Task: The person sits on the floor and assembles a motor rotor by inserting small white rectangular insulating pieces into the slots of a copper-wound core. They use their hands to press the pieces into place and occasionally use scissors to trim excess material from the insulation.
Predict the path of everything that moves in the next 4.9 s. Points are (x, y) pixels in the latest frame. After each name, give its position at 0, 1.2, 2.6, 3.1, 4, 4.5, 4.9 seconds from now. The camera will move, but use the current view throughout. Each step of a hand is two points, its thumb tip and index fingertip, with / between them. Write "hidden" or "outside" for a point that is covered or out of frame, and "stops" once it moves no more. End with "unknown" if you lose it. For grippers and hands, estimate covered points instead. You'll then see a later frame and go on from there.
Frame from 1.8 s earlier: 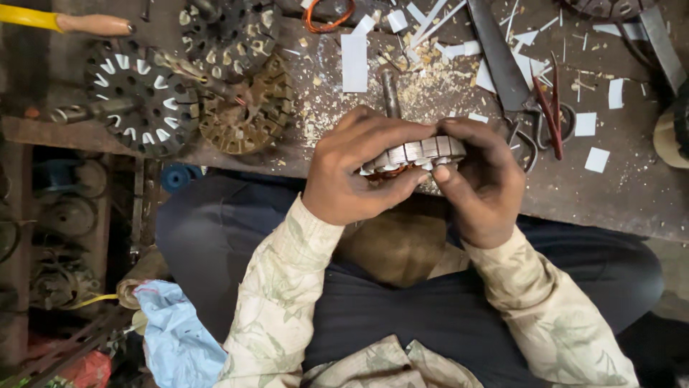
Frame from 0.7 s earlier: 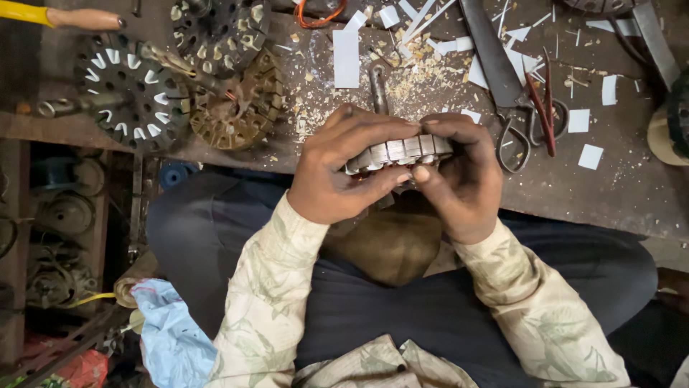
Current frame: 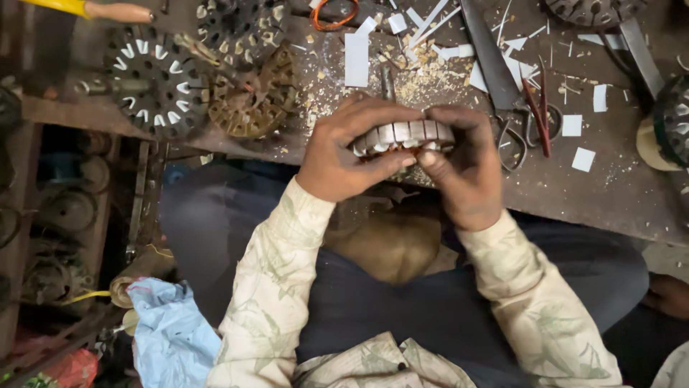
copper-wound motor core with shaft: (403, 137) (400, 120) (402, 125) (395, 131) (440, 154) (424, 147) (422, 128)
red-handled tweezers: (539, 110) (433, 143) (466, 152) (499, 127) (548, 90) stops
left hand: (411, 159)/(414, 112) (406, 144)/(401, 93) (408, 149)/(400, 94) (406, 142)/(390, 86) (336, 116)/(407, 70) (354, 108)/(389, 62) (393, 90)/(396, 61)
right hand: (420, 153)/(439, 115) (456, 159)/(444, 128) (473, 159)/(472, 133) (505, 101)/(524, 84) (617, 160)/(526, 136) (516, 125)/(472, 90) (501, 96)/(474, 72)

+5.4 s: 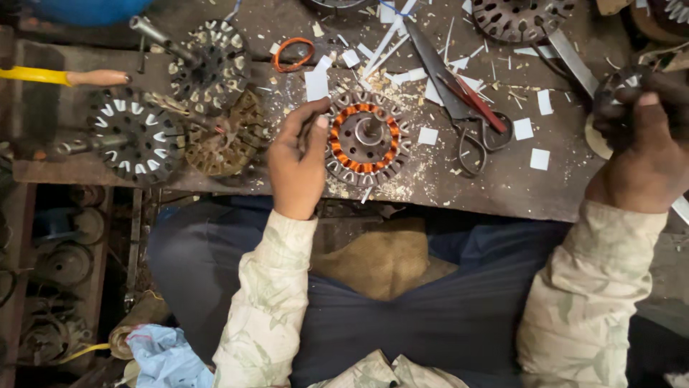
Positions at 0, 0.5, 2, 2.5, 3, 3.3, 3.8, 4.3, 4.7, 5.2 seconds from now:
small white insulating paper piece: (523, 129) (523, 129) hidden (391, 190) (398, 194) (389, 193) (401, 213) (408, 201) (403, 191) (397, 192)
left hand: (323, 120)/(323, 105) (322, 118)/(318, 99) (379, 194)/(379, 179) (379, 185)/(377, 183) (390, 199)/(388, 189) (380, 194)/(381, 187) (396, 212)/(390, 208) (400, 210)/(394, 199) (391, 197)/(386, 190) (389, 190)/(388, 189)
right hand: (650, 90)/(647, 79) (524, 133)/(537, 109) (396, 192)/(402, 184) (404, 196)/(405, 185) (408, 200)/(415, 195) (395, 198)/(404, 192) (407, 224)/(410, 220) (425, 199)/(426, 190) (409, 208)/(415, 194) (412, 204)/(414, 192)

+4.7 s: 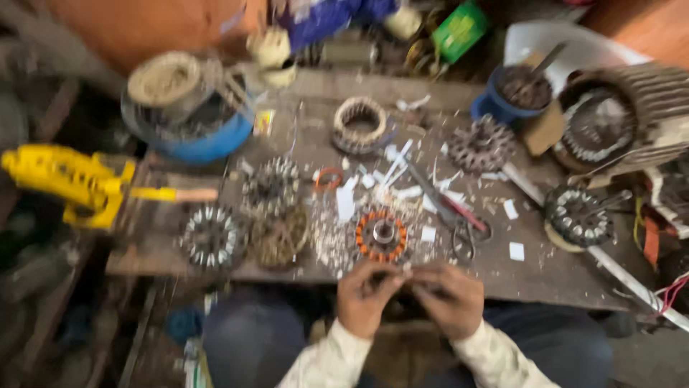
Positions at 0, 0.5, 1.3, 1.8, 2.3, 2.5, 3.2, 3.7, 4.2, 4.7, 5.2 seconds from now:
small white insulating paper piece: (407, 274) (402, 273) (405, 274) (405, 292) (412, 275) (414, 273) (408, 277) (404, 279) (411, 264) hidden hidden
left hand: (398, 280)/(394, 275) (395, 270)/(394, 270) (398, 276)/(398, 275) (400, 284)/(399, 282) (412, 283)/(401, 263) (406, 277)/(409, 266) (399, 274)/(399, 276) (395, 283)/(393, 280) (410, 275)/(406, 264) (403, 274)/(403, 274) (394, 273)/(391, 269)
right hand: (411, 284)/(414, 272) (414, 282)/(414, 272) (419, 281)/(423, 272) (421, 295)/(414, 291) (432, 278)/(426, 272) (419, 270)/(420, 262) (400, 276)/(413, 276) (398, 282)/(400, 272) (416, 260)/(415, 251) (403, 270)/(414, 269) (439, 265)/(438, 255)

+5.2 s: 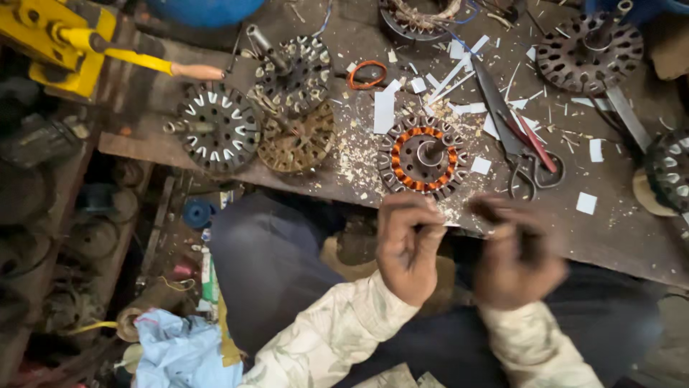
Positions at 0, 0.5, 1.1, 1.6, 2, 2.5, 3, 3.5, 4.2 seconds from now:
small white insulating paper piece: hidden hidden (479, 210) (462, 216) (445, 229) (450, 223) (481, 196) (475, 193) (471, 193)
left hand: (438, 224)/(435, 219) (454, 235)/(459, 226) (456, 230)/(452, 220) (446, 222)/(447, 211) (438, 220)/(441, 210) (438, 215)/(441, 203) (438, 183)/(382, 127) (459, 162)/(427, 105) (466, 165)/(429, 95)
right hand: (502, 225)/(503, 212) (466, 236)/(474, 229) (490, 219)/(497, 209) (469, 222)/(484, 200) (450, 241)/(455, 227) (455, 228)/(463, 212) (482, 206)/(496, 195) (481, 198)/(493, 190) (478, 196)/(487, 188)

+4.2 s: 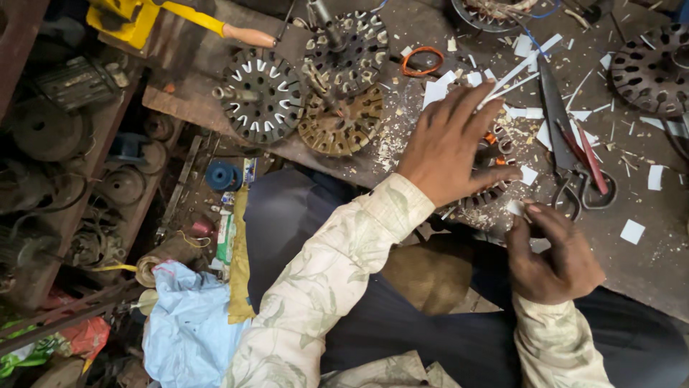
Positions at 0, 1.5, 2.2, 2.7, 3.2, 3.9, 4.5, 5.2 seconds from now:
copper-wound motor core with shaft: (476, 164) (477, 162) (482, 166) (476, 161) (481, 164) (484, 155) (490, 152) (490, 166)
small white insulating paper piece: (516, 208) (512, 210) (506, 209) (502, 190) (513, 195) (509, 188) (496, 193) (460, 260)
left hand: (516, 177)/(491, 96) (516, 177)/(494, 116) (515, 174)/(494, 117) (506, 160)/(505, 110) (511, 156)/(508, 118) (511, 154)/(512, 110) (515, 152)/(515, 107) (512, 159)/(519, 117)
right hand: (523, 212)/(536, 206) (514, 213)/(527, 209) (511, 216)/(526, 207) (500, 202)/(521, 191) (508, 203)/(532, 194) (508, 201)/(528, 186) (495, 204)/(514, 191) (466, 275)/(480, 259)

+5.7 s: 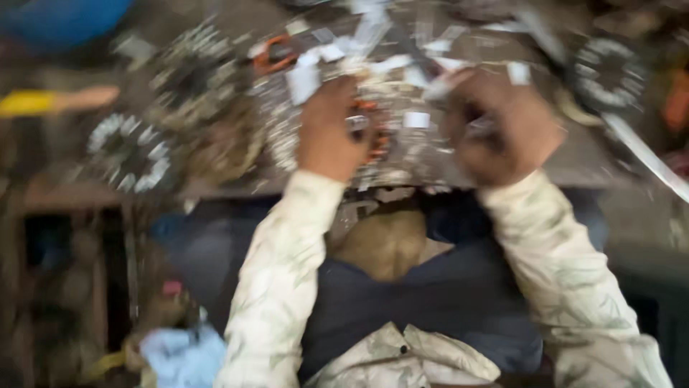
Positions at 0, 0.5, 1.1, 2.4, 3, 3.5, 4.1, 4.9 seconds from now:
copper-wound motor core with shaft: (357, 131) (375, 137) (380, 138) (354, 143) (358, 139) (362, 139) (366, 138) (370, 130)
small white insulating paper piece: (392, 161) (405, 111) (414, 113) (380, 154) (368, 152) hidden hidden hidden
left hand: (377, 119)/(352, 82) (399, 126)/(368, 86) (403, 128)/(371, 87) (290, 111)/(338, 83) (289, 114)/(322, 84) (293, 113)/(327, 88) (300, 115)/(330, 93) (311, 121)/(323, 98)
right hand: (460, 108)/(461, 101) (417, 113)/(418, 104) (420, 121)/(425, 107) (387, 157)/(394, 144) (376, 165)/(376, 153) (376, 161)/(371, 144) (381, 166)/(386, 154) (369, 181)/(393, 154)

